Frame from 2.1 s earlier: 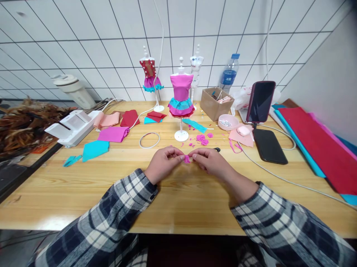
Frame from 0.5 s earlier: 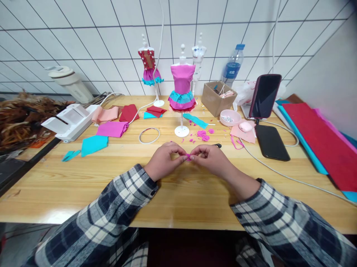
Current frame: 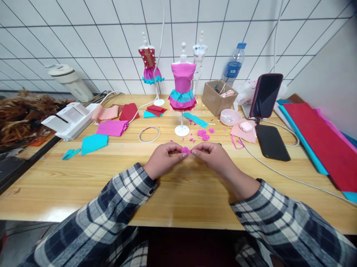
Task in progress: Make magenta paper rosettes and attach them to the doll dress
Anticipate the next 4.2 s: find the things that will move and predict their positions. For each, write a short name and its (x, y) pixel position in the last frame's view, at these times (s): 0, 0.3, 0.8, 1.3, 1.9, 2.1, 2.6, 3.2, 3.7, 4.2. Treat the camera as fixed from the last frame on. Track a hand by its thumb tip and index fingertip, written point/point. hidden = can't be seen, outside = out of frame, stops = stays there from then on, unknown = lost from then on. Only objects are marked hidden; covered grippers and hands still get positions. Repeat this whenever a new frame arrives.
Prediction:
black thread snips: (219, 145) (219, 145) (219, 145) (219, 145) (205, 149) (202, 150) (203, 140) (188, 146) (189, 149) (190, 149)
left hand: (188, 155)/(186, 155) (189, 156)/(187, 157) (189, 156)/(186, 156) (189, 156)/(186, 155) (187, 151)/(184, 152) (186, 150)/(183, 151) (184, 148)/(182, 151) (186, 149)/(183, 151) stops
right hand: (191, 151)/(190, 154) (190, 155)/(191, 158) (188, 160)/(189, 160) (189, 156)/(191, 157) (199, 148)/(197, 146) (207, 149)/(205, 149) (202, 151)/(205, 152) (191, 153)/(189, 157) stops

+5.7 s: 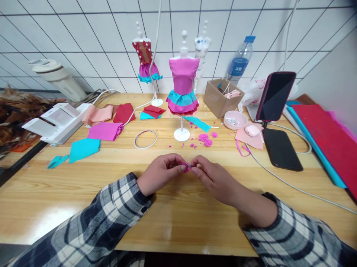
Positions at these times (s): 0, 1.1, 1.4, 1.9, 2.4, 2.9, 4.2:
magenta paper rosette: (187, 168) (188, 164) (187, 162) (192, 166) (191, 174) (193, 170) (183, 157)
black thread snips: (192, 166) (205, 159) (206, 160) (208, 158) (204, 162) (204, 162) (192, 159)
left hand: (189, 168)/(187, 168) (191, 165)/(192, 164) (189, 164)/(187, 165) (192, 171)/(190, 167) (192, 171)/(189, 171) (192, 170)/(188, 167) (185, 158)/(183, 160)

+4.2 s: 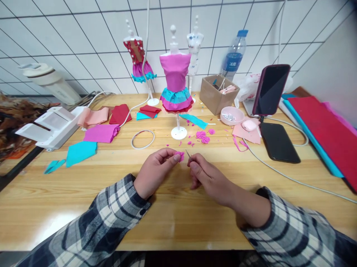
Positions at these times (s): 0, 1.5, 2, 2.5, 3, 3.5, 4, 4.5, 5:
magenta paper rosette: (180, 156) (183, 160) (183, 160) (182, 160) (184, 162) stops
left hand: (182, 156)/(180, 158) (185, 160)/(182, 162) (186, 160)/(182, 161) (185, 160)/(181, 161) (187, 163)/(184, 163) stops

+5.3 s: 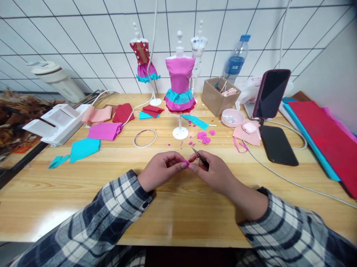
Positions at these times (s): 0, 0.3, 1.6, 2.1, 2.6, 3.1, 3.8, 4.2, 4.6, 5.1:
magenta paper rosette: (187, 163) (188, 163) (187, 165) (184, 164) (194, 167) stops
black thread snips: (201, 158) (202, 158) (202, 158) (215, 151) (216, 153) (212, 153) stops
left hand: (189, 165)/(186, 166) (190, 164)/(188, 164) (188, 166)/(185, 167) (181, 163)/(182, 162) (178, 161)/(180, 161) (182, 162)/(180, 155) (173, 164)/(173, 155) (166, 160)/(169, 157) (164, 157)/(168, 157) (175, 166)/(171, 144)
right hand: (189, 166)/(191, 164) (192, 166)/(194, 167) (191, 164)/(191, 162) (210, 151)/(217, 155) (210, 146)/(209, 151) (227, 134)/(226, 139) (227, 137)/(228, 141) (219, 137)/(221, 142) (215, 143)/(212, 139) (201, 143)/(193, 136)

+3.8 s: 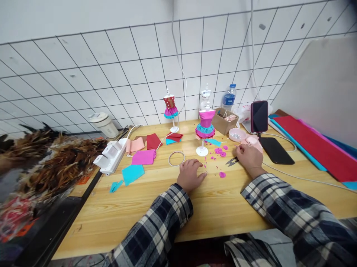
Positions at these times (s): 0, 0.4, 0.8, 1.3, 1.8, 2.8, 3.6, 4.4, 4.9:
bunch of magenta rosettes: (220, 152) (220, 152) (220, 152) (222, 149) (224, 146) (221, 171) stops
magenta paper rosette: hidden hidden hidden hidden hidden hidden (204, 173) (214, 187) (211, 190)
magenta paper rosette: hidden hidden hidden hidden hidden hidden (239, 163) (238, 164) (227, 196)
left hand: (206, 174)/(203, 167) (199, 172)/(200, 169) (197, 170)/(200, 169) (208, 175)/(200, 159) (204, 169)/(200, 162) (221, 170)/(216, 169) (209, 175)/(202, 173) (213, 188)/(213, 190) (211, 189)/(212, 190)
right hand: (238, 148)/(240, 152) (233, 149)/(234, 152) (232, 154)/(228, 152) (223, 155)/(215, 151) (227, 144)/(226, 146) (232, 155)/(229, 155) (242, 164)/(240, 164) (239, 163)/(239, 164) (228, 179)/(226, 183)

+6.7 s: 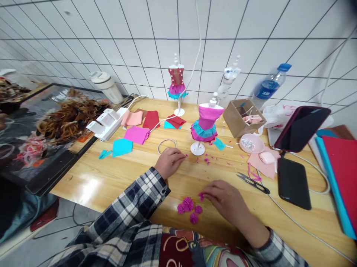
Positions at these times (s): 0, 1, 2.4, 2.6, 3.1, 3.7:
mannequin in magenta dress: (206, 124) (205, 125) (199, 114) stops
thin white stick: (229, 146) (229, 146) hidden hidden (242, 166) (199, 155)
left hand: (185, 159)/(187, 156) (196, 151)/(194, 140) (193, 139)/(196, 136) stops
right hand: (208, 191)/(203, 190) (208, 149)/(205, 143) (234, 154)/(232, 146) (234, 160)/(227, 153) (261, 177)/(251, 169) (224, 155)/(220, 152)

